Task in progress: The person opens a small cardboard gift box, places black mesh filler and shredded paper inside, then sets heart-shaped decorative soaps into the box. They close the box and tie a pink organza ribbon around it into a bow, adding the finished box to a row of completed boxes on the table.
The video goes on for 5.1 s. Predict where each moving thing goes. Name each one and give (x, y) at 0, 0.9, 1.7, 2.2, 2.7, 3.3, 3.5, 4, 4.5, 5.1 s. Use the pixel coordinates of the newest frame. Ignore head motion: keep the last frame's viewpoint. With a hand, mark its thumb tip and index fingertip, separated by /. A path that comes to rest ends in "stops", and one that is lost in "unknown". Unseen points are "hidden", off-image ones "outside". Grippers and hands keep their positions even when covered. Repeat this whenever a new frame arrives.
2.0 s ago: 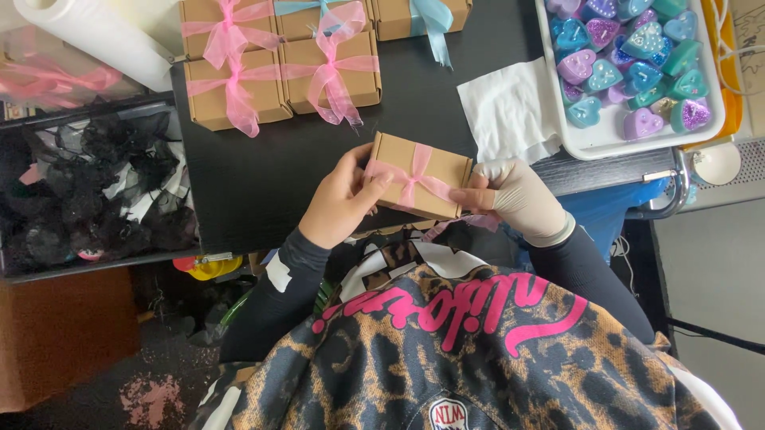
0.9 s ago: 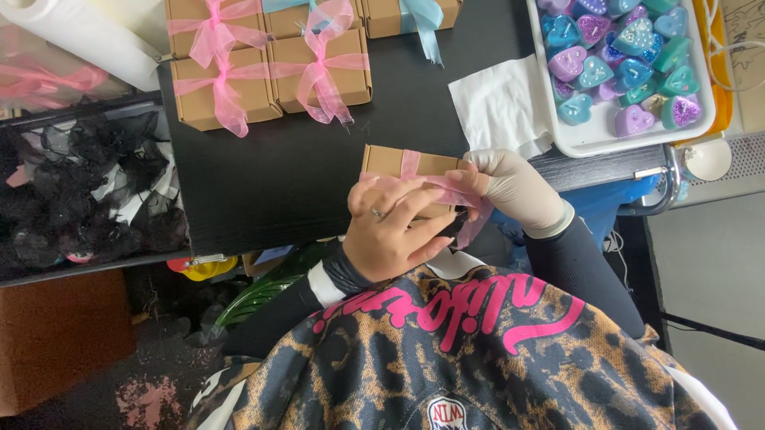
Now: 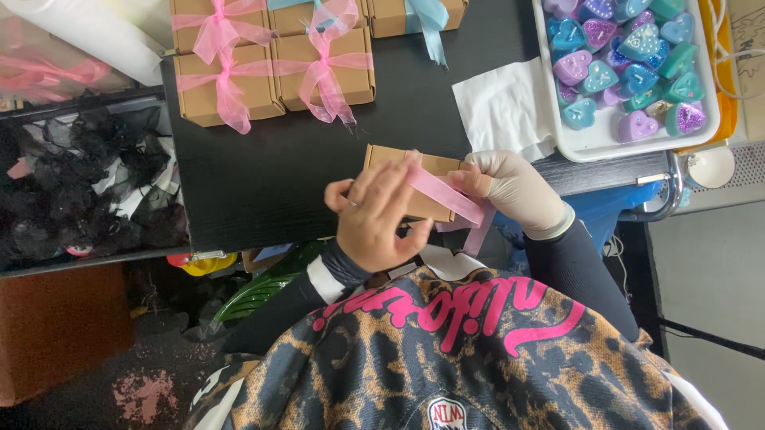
small cardboard gift box: (414, 183) (425, 206) (421, 200) (416, 199) (419, 198) (427, 192) (428, 191) (432, 186) stops
pink organza ribbon: (430, 186) (413, 180) (440, 172) (409, 187) (413, 188) (418, 191) (421, 191) (420, 177) stops
left hand: (430, 217)/(416, 163) (366, 197)/(337, 181) (424, 205)/(409, 139) (361, 198)/(373, 163) (414, 209)/(357, 140) (417, 204)/(403, 180) (415, 204)/(409, 187) (426, 198)/(415, 195) (422, 194)/(411, 194) (429, 194)/(419, 194)
right hand: (457, 176)/(468, 195) (456, 171)/(466, 191) (432, 178)/(443, 175) (419, 186)/(427, 182) (440, 164)/(450, 183) (449, 197)/(468, 210) (458, 190)/(472, 203) (448, 180)/(474, 185) (437, 216)/(437, 205) (440, 195)/(456, 187)

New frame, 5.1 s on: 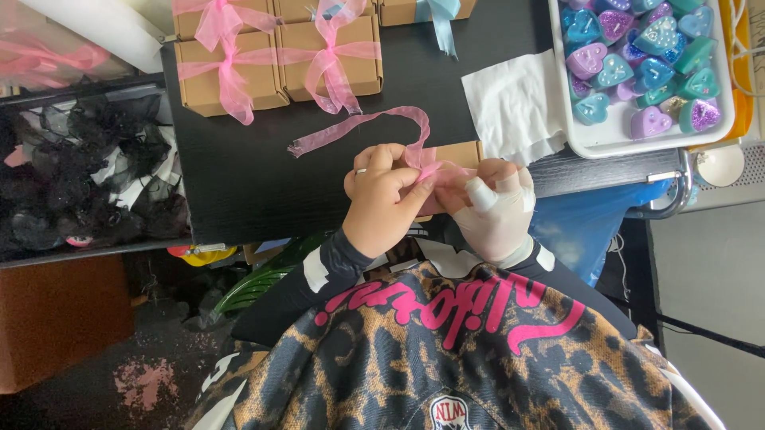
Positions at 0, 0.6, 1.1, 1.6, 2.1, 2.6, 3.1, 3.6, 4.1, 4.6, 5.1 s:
small cardboard gift box: (438, 177) (436, 175) (433, 181) (431, 179) (405, 175) (406, 179) (411, 177) (434, 164) (444, 169) (436, 169) (435, 178)
pink organza ribbon: (427, 170) (424, 168) (431, 172) (429, 179) (411, 172) (410, 173) (407, 179) (425, 163) (433, 169) (427, 169) (425, 178)
left hand: (432, 187)/(421, 188) (430, 178)/(422, 176) (432, 188)/(430, 198) (427, 178)/(420, 178) (410, 191)/(395, 170) (393, 187)/(358, 125) (310, 171)/(317, 181) (272, 163)/(262, 185) (300, 183)/(282, 199) (401, 171)/(386, 157) (415, 191)/(403, 186)
right hand: (443, 188)/(460, 180) (434, 192)/(464, 186) (439, 196)/(447, 192) (466, 239)/(485, 227) (457, 207)/(466, 196) (453, 196)/(464, 189) (459, 178)/(463, 153) (482, 161)/(483, 141) (495, 164)/(483, 143) (465, 194)/(464, 134) (469, 187)/(453, 172)

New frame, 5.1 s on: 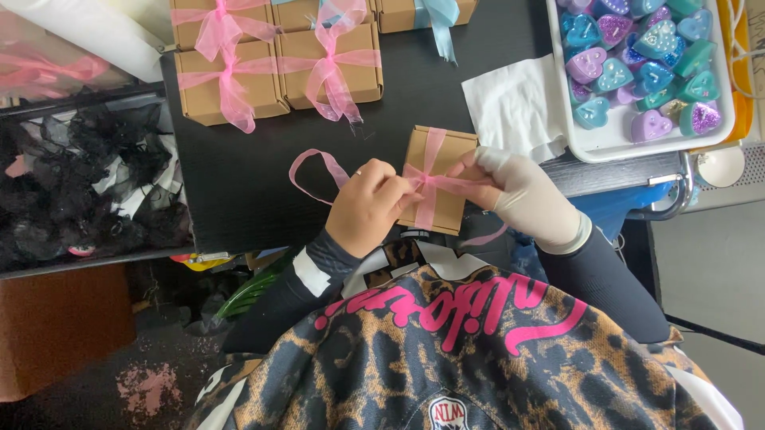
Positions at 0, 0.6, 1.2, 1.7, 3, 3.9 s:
small cardboard gift box: (436, 180) (442, 187) (437, 188) (436, 189) (442, 188) (445, 196)
pink organza ribbon: (427, 180) (429, 183) (424, 188) (429, 190) (446, 190) (441, 192)
left hand: (417, 194)/(404, 189) (400, 218)/(386, 207) (395, 231)/(398, 228) (430, 192)/(447, 172) (438, 193)/(447, 158) (437, 189)/(444, 184)
right hand: (470, 189)/(455, 175) (469, 194)/(452, 191) (468, 196)/(442, 190) (450, 194)/(442, 186) (487, 149)/(481, 117) (469, 201)/(492, 186)

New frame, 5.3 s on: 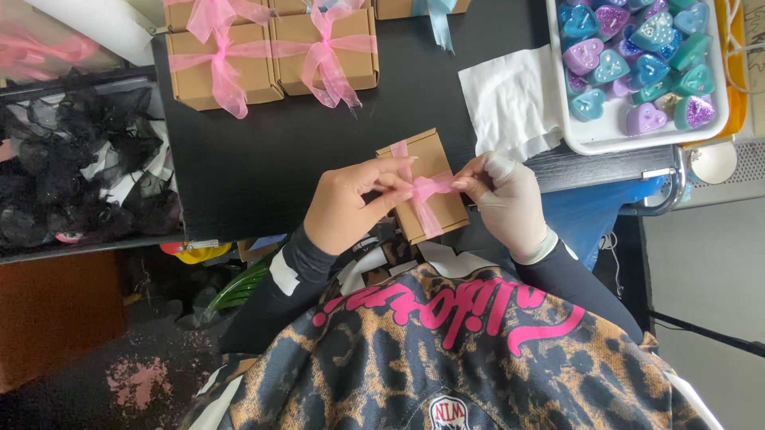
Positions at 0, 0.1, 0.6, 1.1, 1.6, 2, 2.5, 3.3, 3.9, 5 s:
small cardboard gift box: (422, 186) (423, 187) (436, 186) (439, 182) (437, 183) (422, 183) (429, 181) (430, 173) (422, 172) (430, 46)
pink organza ribbon: (424, 188) (420, 190) (427, 190) (431, 188) (427, 187) (412, 186) (419, 184) (420, 178) (415, 177) (438, 50)
left hand: (405, 193)/(406, 172) (398, 200)/(401, 167) (365, 192)/(347, 171) (372, 195)/(358, 184) (368, 192)/(355, 173) (366, 192)/(356, 169) (360, 184)/(342, 168) (361, 185)/(345, 166) (376, 200)/(382, 189) (371, 205)/(372, 188)
right hand: (457, 181)/(462, 181) (456, 179)/(461, 181) (478, 177)/(481, 173) (470, 192)/(477, 168) (497, 170)/(491, 179) (449, 214)/(461, 171) (480, 180)/(485, 179) (505, 163)/(522, 152) (413, 238)/(454, 132) (458, 80)/(432, 15)

